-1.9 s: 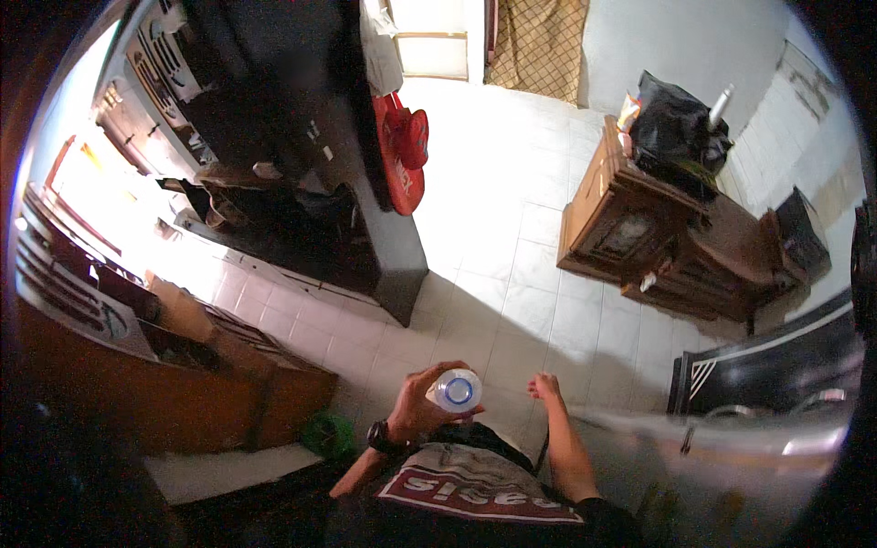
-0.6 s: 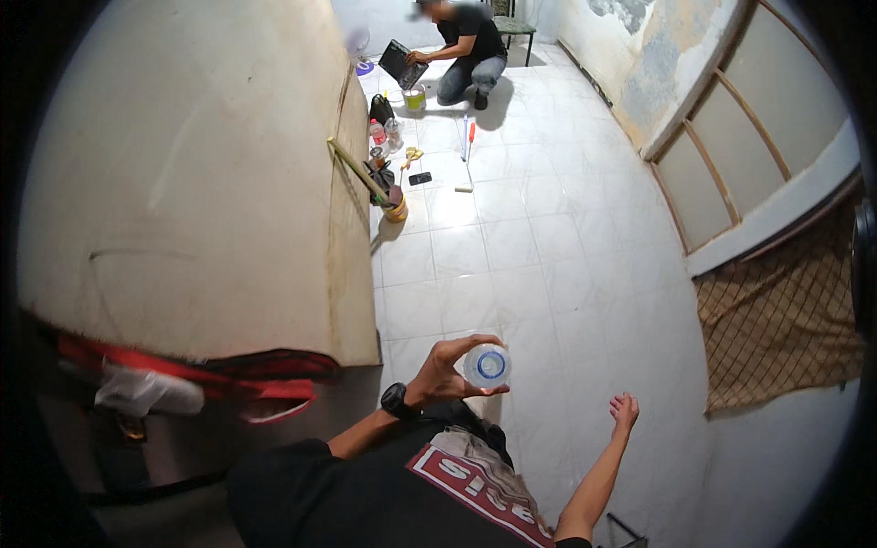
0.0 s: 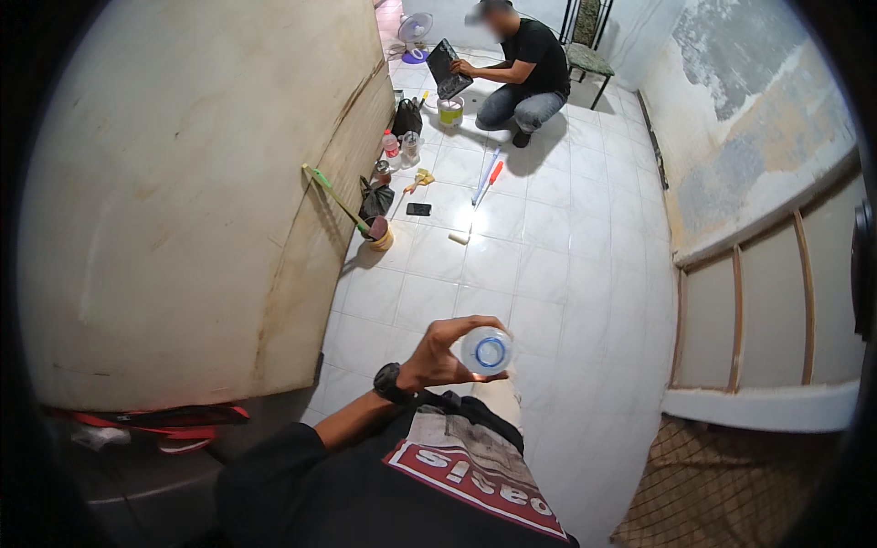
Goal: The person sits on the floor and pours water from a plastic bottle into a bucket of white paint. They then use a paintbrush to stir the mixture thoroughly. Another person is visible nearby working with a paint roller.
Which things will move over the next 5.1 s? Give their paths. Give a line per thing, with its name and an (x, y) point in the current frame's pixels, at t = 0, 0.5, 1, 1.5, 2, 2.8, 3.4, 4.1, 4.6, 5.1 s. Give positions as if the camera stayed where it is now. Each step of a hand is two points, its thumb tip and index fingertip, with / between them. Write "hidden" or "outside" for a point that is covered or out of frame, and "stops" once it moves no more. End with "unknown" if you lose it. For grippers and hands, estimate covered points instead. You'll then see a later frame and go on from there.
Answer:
clear plastic water bottle with blue label: (486, 351) (583, 169) (627, 81) (642, 56) (634, 34) (605, 10) (595, 4) outside outside outside
left hand: (501, 378)/(503, 326) (602, 184)/(585, 154) (641, 91)/(630, 74) (653, 63)/(642, 52) (643, 38)/(632, 30) (611, 12)/(599, 6) (598, 6)/(589, 0) outside outside outside
right hand: (488, 460)/(482, 463) (634, 220)/(629, 224) (627, 272)/(623, 278) (654, 186)/(650, 189) (639, 112)/(638, 116) (622, 83)/(621, 87) (591, 66)/(592, 71) (570, 54)/(569, 56) (543, 28)/(545, 33) (525, 26)/(527, 31)

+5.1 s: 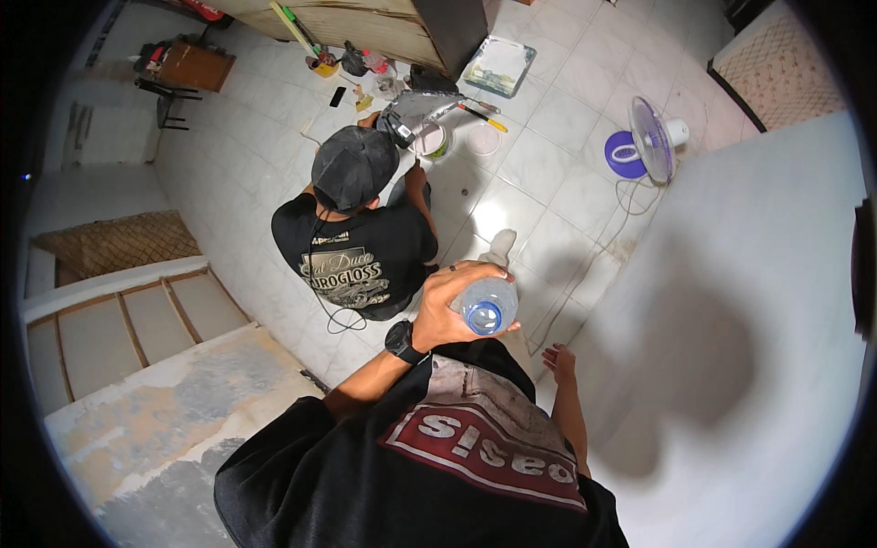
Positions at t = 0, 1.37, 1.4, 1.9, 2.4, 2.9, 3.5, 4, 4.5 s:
clear plastic water bottle with blue label: (486, 303) (493, 92) (494, 91) (491, 94) (485, 91) (483, 91) (439, 110) (412, 141) (444, 141)
left hand: (513, 324)/(502, 274) (521, 95)/(480, 72) (523, 93)/(481, 70) (520, 94)/(474, 74) (515, 89)/(469, 72) (510, 87)/(468, 72) (468, 102)/(426, 95) (433, 136)/(406, 125) (455, 136)/(435, 132)
right hand: (557, 344)/(552, 344) (569, 136)/(568, 142) (571, 138)/(570, 144) (567, 138)/(568, 144) (556, 133)/(558, 139) (557, 138)/(559, 144) (542, 144)/(546, 148) (509, 167)/(508, 166) (484, 197)/(484, 197)

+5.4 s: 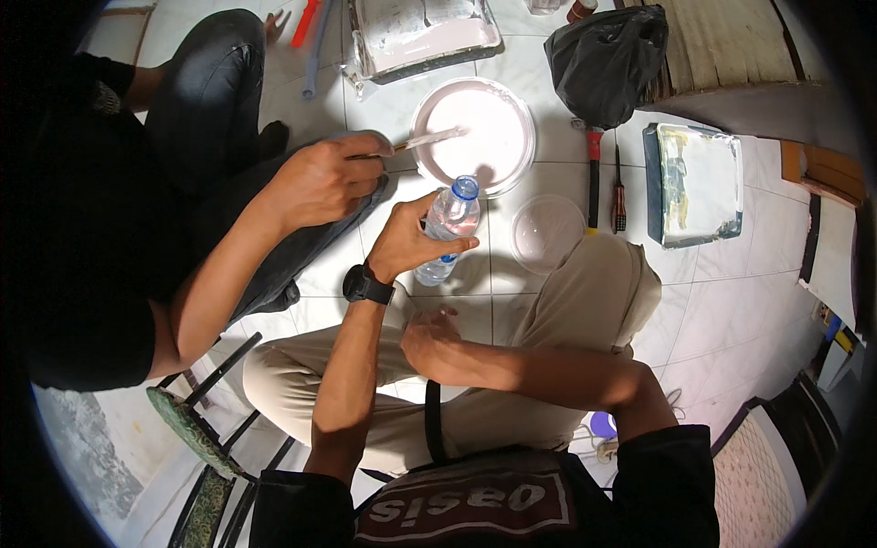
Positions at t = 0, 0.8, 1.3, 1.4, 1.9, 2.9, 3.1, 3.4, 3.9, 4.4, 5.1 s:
left hand: (471, 245)/(464, 208) (458, 238)/(447, 221) (458, 242)/(449, 221) (458, 243)/(450, 222) (458, 241)/(448, 222) (463, 242)/(451, 222) (468, 242)/(455, 218) (472, 242)/(457, 220) (479, 246)/(455, 229) (481, 244)/(455, 225) (474, 239)/(453, 219)
right hand: (439, 360)/(429, 346) (449, 337)/(442, 321) (452, 341)/(446, 329) (451, 341)/(445, 329) (456, 349)/(452, 337) (453, 347)/(452, 334) (462, 349)/(457, 339) (470, 350)/(468, 346) stops

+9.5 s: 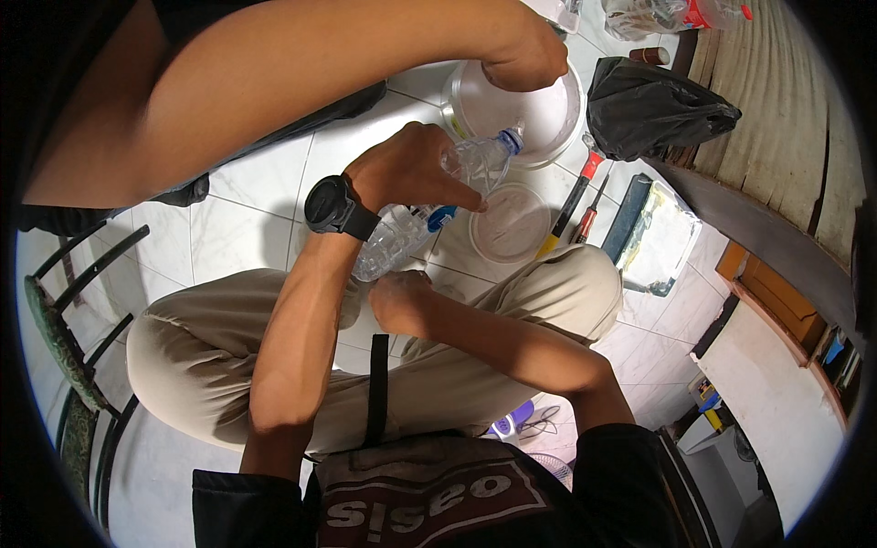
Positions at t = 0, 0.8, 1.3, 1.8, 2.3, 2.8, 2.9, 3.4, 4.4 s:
clear plastic water bottle with blue label: (436, 200) (436, 201) (437, 201) (440, 203) (438, 204) (456, 182) (459, 180) (524, 208) (652, 295)
left hand: (476, 210)/(439, 184) (478, 212)/(437, 185) (478, 212)/(436, 187) (484, 211)/(440, 192) (480, 214)/(437, 193) (477, 207)/(461, 159) (473, 209)/(464, 158) (504, 240)/(517, 184) (640, 321)/(676, 272)
right hand: (392, 315)/(393, 304) (393, 314)/(394, 306) (394, 316)/(396, 307) (394, 316)/(396, 307) (394, 316)/(395, 308) (393, 316)/(392, 304) (393, 318)/(391, 305) (398, 337)/(389, 312) (430, 289)/(442, 269)

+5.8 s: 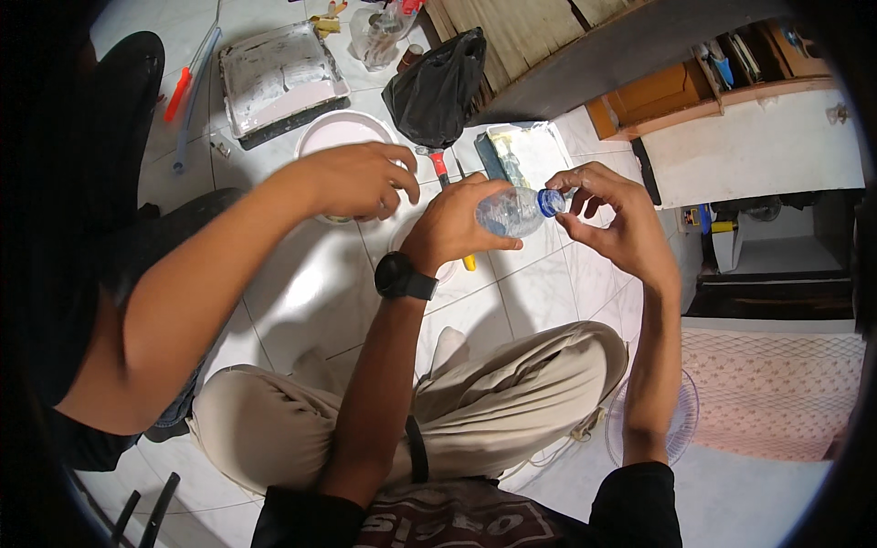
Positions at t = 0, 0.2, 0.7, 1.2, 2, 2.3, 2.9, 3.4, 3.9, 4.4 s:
clear plastic water bottle with blue label: (503, 214) (502, 216) (519, 202) (526, 224) (490, 210) stops
small blue bottle cap: (559, 201) (551, 203) (569, 178) (565, 218) (564, 205) (564, 205) hidden hidden hidden hidden
wooden paint stirring stick: hidden (386, 186) (386, 186) (386, 186) (386, 186) (376, 184) (347, 183) (337, 134) (380, 141) (335, 147)
left hand: (517, 248)/(509, 193) (515, 246)/(504, 192) (544, 227)/(510, 169) (430, 147)/(439, 132) (335, 109)/(339, 119) (355, 268)/(342, 235) (434, 228)/(447, 185) (403, 295)/(416, 250) (404, 325)/(401, 281) (404, 344)/(390, 293)
right hand: (565, 222)/(555, 187) (556, 217)/(558, 197) (570, 172)/(584, 176) (563, 221)/(577, 219) (455, 215)/(454, 180) (382, 194)/(378, 179) (354, 185)/(350, 180) (347, 139)/(342, 135) (404, 150)/(397, 152) (362, 143)/(364, 150)

